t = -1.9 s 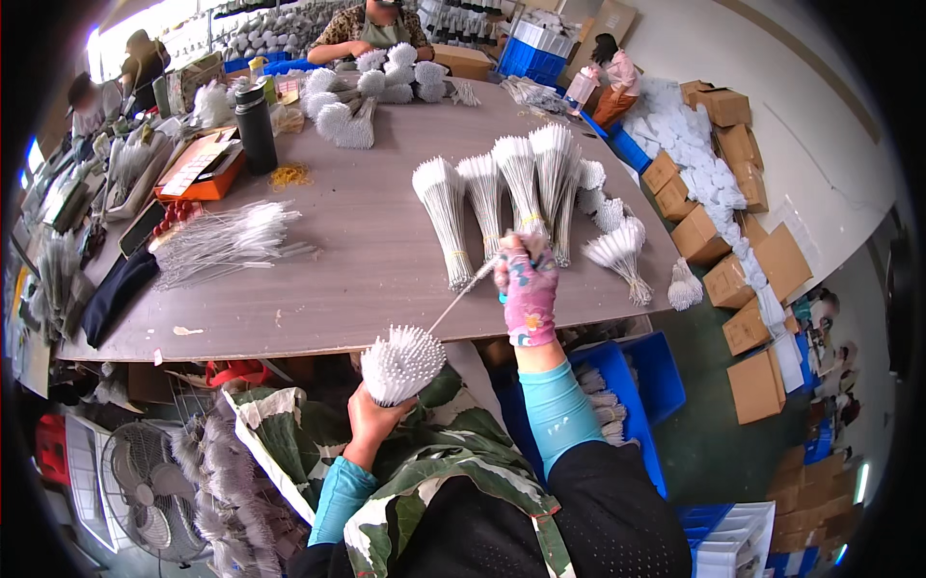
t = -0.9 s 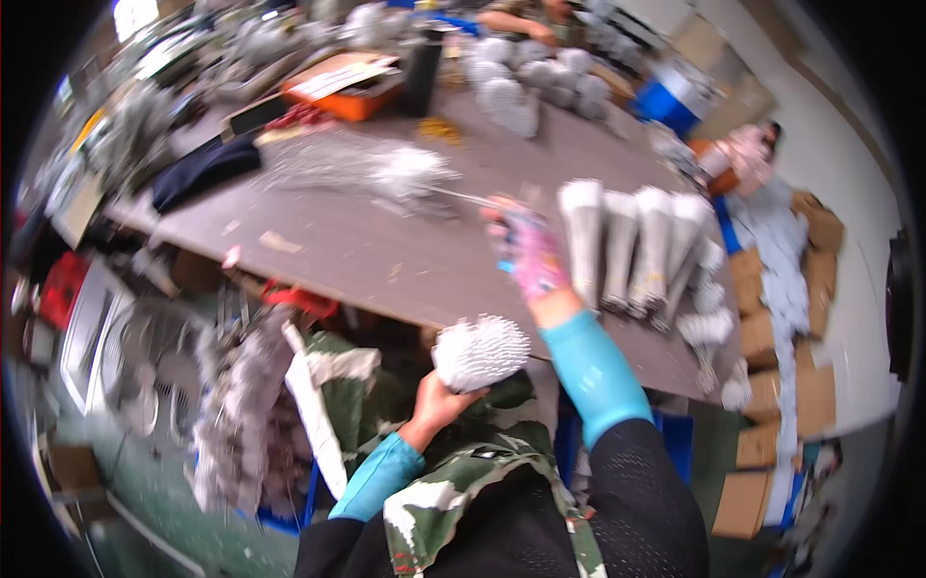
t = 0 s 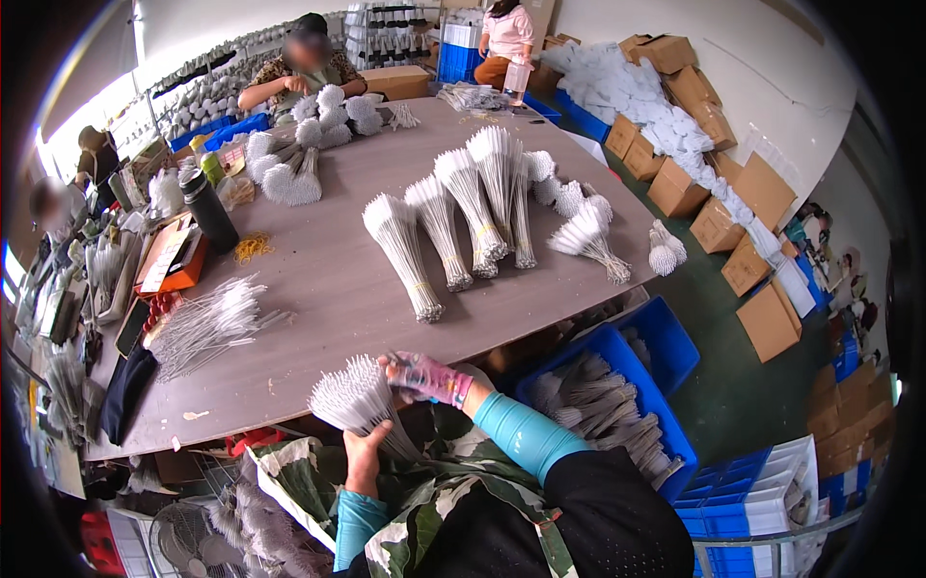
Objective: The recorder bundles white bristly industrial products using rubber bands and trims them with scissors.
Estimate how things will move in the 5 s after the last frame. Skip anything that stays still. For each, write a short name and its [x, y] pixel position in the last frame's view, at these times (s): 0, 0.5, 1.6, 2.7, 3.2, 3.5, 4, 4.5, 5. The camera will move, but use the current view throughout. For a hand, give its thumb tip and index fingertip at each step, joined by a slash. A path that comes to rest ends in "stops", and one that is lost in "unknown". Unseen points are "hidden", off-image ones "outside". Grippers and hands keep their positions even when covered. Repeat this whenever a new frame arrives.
bundle of white wire brushes: [362, 402] [367, 397] [390, 401] [395, 400] [387, 402] [388, 404] stops
small blue-handled scissors: [401, 363] hidden [424, 408] [418, 428] [419, 395] [411, 404] [411, 422] stops
left hand: [388, 424]/[375, 404] [410, 440]/[363, 413] [401, 416]/[376, 404] [400, 421]/[377, 414] [402, 425]/[374, 412] [401, 429]/[377, 414] [398, 425]/[375, 423] stops
right hand: [387, 374]/[378, 366] [374, 408]/[386, 376] [419, 404]/[422, 418] [413, 399]/[403, 437] [414, 377]/[417, 392] [403, 405]/[408, 402] [402, 421]/[414, 417] stops

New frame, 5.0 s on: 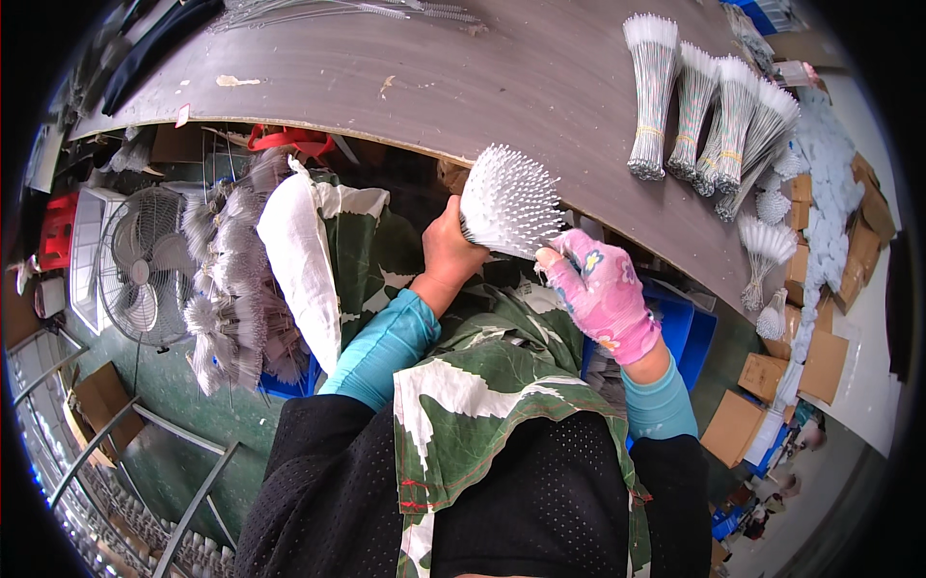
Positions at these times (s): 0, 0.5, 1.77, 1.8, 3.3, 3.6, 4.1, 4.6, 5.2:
bundle of white wire brushes: [509, 204] [512, 200] [511, 203] [509, 202] [552, 166] [531, 184] [517, 166] [529, 177] [478, 156]
small blue-handled scissors: [558, 260] [593, 221] [561, 234] [555, 233] [619, 135] [586, 148] [596, 132] [747, 111] [630, 45]
single white wire brush: hidden hidden hidden hidden hidden hidden hidden [670, 96] outside
left hand: [492, 226]/[469, 210] [491, 229]/[471, 209] [491, 228]/[472, 209] [492, 227]/[473, 209] [569, 212]/[510, 179] [533, 213]/[502, 199] [505, 172]/[494, 175] [514, 195]/[502, 188] [495, 217]/[480, 175]
right hand: [546, 254]/[556, 253] [595, 219]/[586, 214] [541, 240]/[542, 224] [536, 240]/[536, 219] [601, 150]/[596, 137] [572, 160]/[569, 149] [583, 132]/[585, 125] [762, 68]/[757, 68] [632, 11]/[618, 14]

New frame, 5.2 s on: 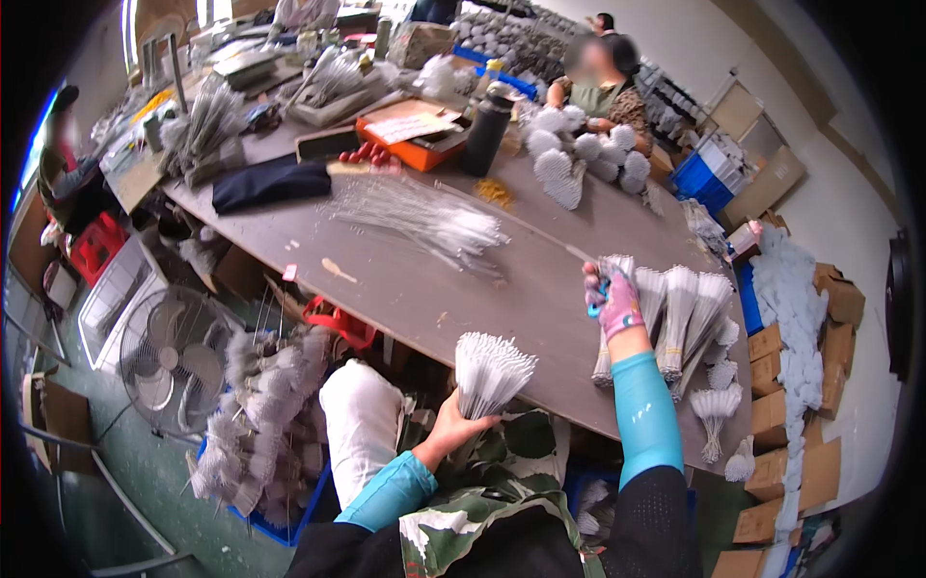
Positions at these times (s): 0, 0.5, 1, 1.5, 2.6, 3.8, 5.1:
bundle of white wire brushes: [489, 376] [493, 385] [507, 385] [525, 393] [508, 398] [505, 402] [516, 412]
small blue-handled scissors: [598, 289] [524, 243] [553, 412] hidden hidden hidden [563, 439]
single white wire brush: [547, 236] [447, 224] hidden hidden hidden hidden hidden
left hand: [497, 420]/[488, 390] [497, 427]/[483, 392] [509, 430]/[497, 393] [516, 438]/[501, 392] [500, 424]/[480, 385] [505, 425]/[498, 404] [509, 436]/[496, 405]
right hand: [601, 261]/[591, 266] [509, 227]/[506, 227] [530, 420]/[529, 383] [519, 413]/[536, 395] [490, 425]/[516, 401] [485, 429]/[508, 409] [566, 427]/[557, 446]

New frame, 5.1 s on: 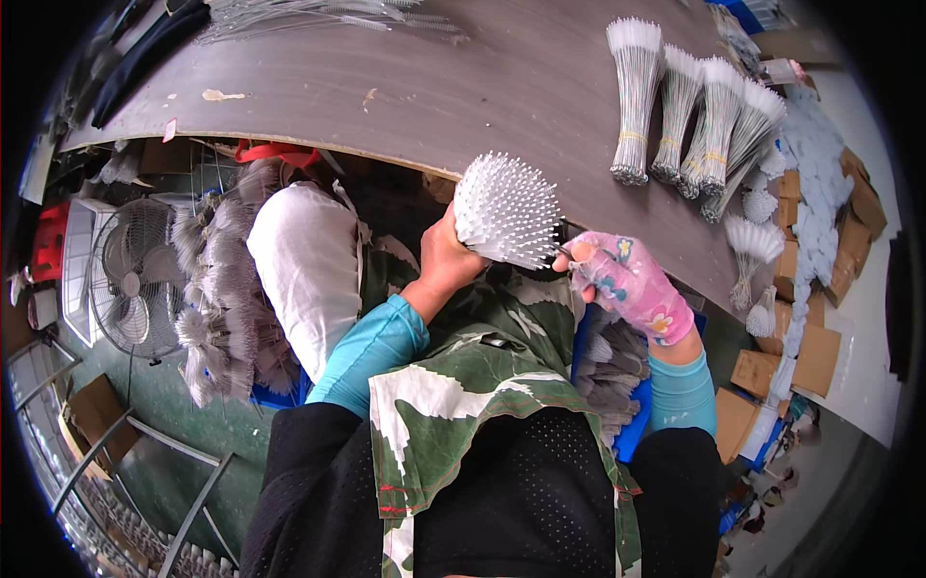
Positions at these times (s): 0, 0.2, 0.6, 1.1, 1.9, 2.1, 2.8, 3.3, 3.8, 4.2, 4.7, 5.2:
bundle of white wire brushes: [506, 211] [506, 209] [505, 205] [511, 209] [496, 195] [494, 192] stops
small blue-handled scissors: [573, 263] [568, 248] [553, 240] [551, 238] outside outside [538, 260] [527, 265] [523, 263] [547, 263] [525, 260] [544, 258]
left hand: [500, 244]/[479, 202] [499, 241]/[478, 198] [500, 235]/[476, 207] [507, 247]/[479, 216] [497, 239]/[483, 205] [492, 230]/[478, 196] [479, 224]/[459, 198] [472, 223]/[452, 205] stops
right hand: [577, 246]/[564, 270] [567, 249]/[567, 248] [543, 253]/[544, 224] [545, 248]/[551, 226] outside outside [543, 259]/[530, 273] [527, 256]/[535, 262] [520, 255]/[535, 256] [564, 249]/[547, 265] [524, 257]/[538, 259] [547, 256]/[543, 260]

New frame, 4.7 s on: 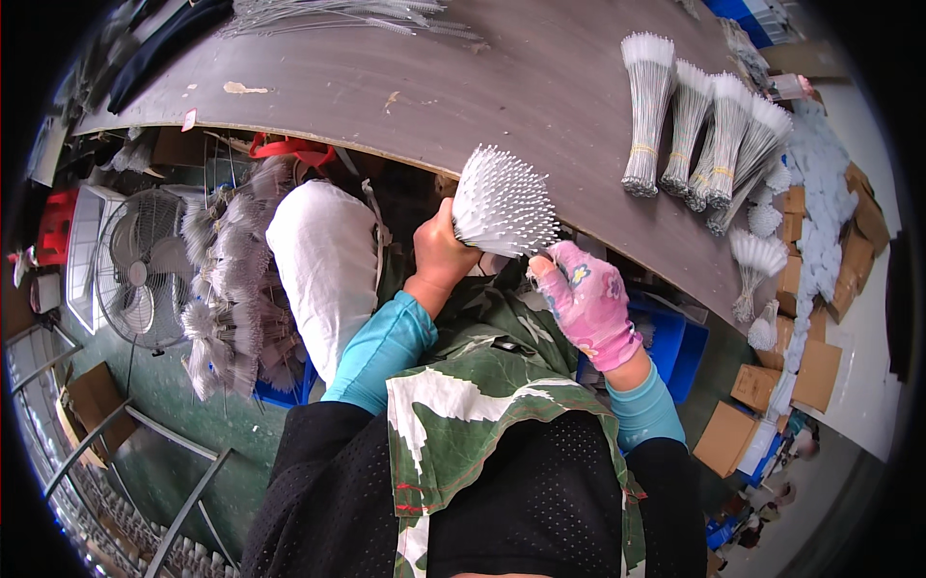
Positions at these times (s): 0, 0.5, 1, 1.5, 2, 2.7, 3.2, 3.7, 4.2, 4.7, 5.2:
small blue-handled scissors: [537, 266] [555, 264] [547, 262] [544, 262] [527, 276] [559, 248] [570, 114] outside [569, 127] [534, 153] [541, 154]
single white wire brush: hidden hidden hidden hidden hidden hidden [631, 207] outside hidden hidden hidden
left hand: [483, 226]/[464, 211] [485, 227]/[462, 211] [486, 228]/[463, 210] [485, 228]/[462, 212] [482, 229]/[463, 213] [490, 229]/[464, 211] [485, 241]/[462, 216] [510, 265]/[503, 225] [520, 259]/[513, 219] [518, 261]/[512, 215] [518, 265]/[518, 233]
right hand: [537, 262]/[549, 266] [559, 262]/[554, 266] [547, 251]/[538, 263] [545, 251]/[543, 260] [534, 274]/[523, 284] [534, 256]/[538, 231] [720, 195]/[718, 189] outside [552, 124]/[540, 132] [517, 128]/[515, 143] [546, 148]/[530, 156]

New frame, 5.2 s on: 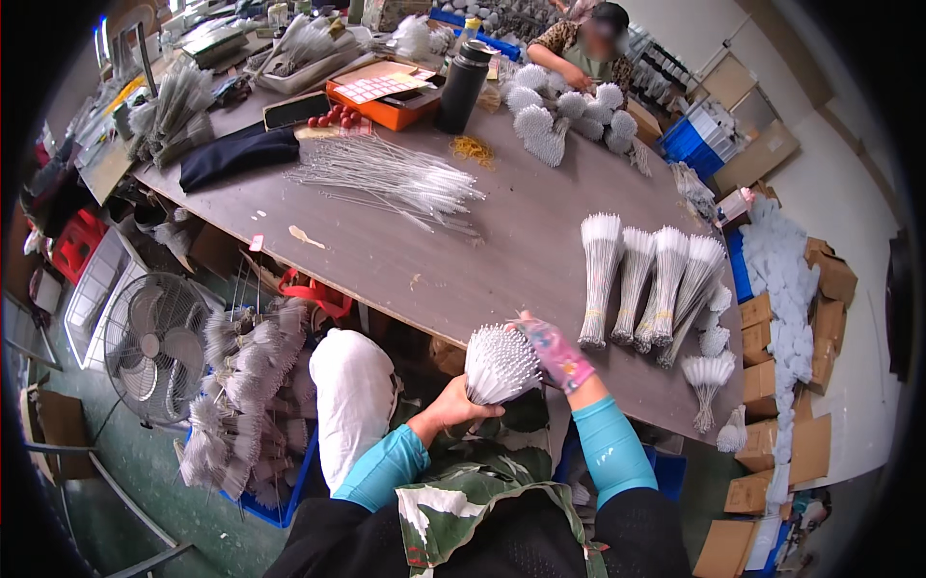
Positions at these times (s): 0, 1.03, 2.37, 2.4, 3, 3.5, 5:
bundle of white wire brushes: [501, 364] [505, 364] [488, 379] [489, 379] [496, 379] stops
small blue-handled scissors: [518, 327] [485, 427] [549, 409] [549, 410] [538, 393] [543, 397] [541, 402]
left hand: [499, 413]/[499, 390] [493, 388]/[474, 357] [494, 399]/[486, 372] stops
right hand: [522, 322]/[510, 329] [481, 388]/[503, 375] [552, 401]/[534, 415] [552, 400]/[537, 417] [533, 389]/[552, 403] [540, 393]/[551, 411] [536, 395]/[543, 416]

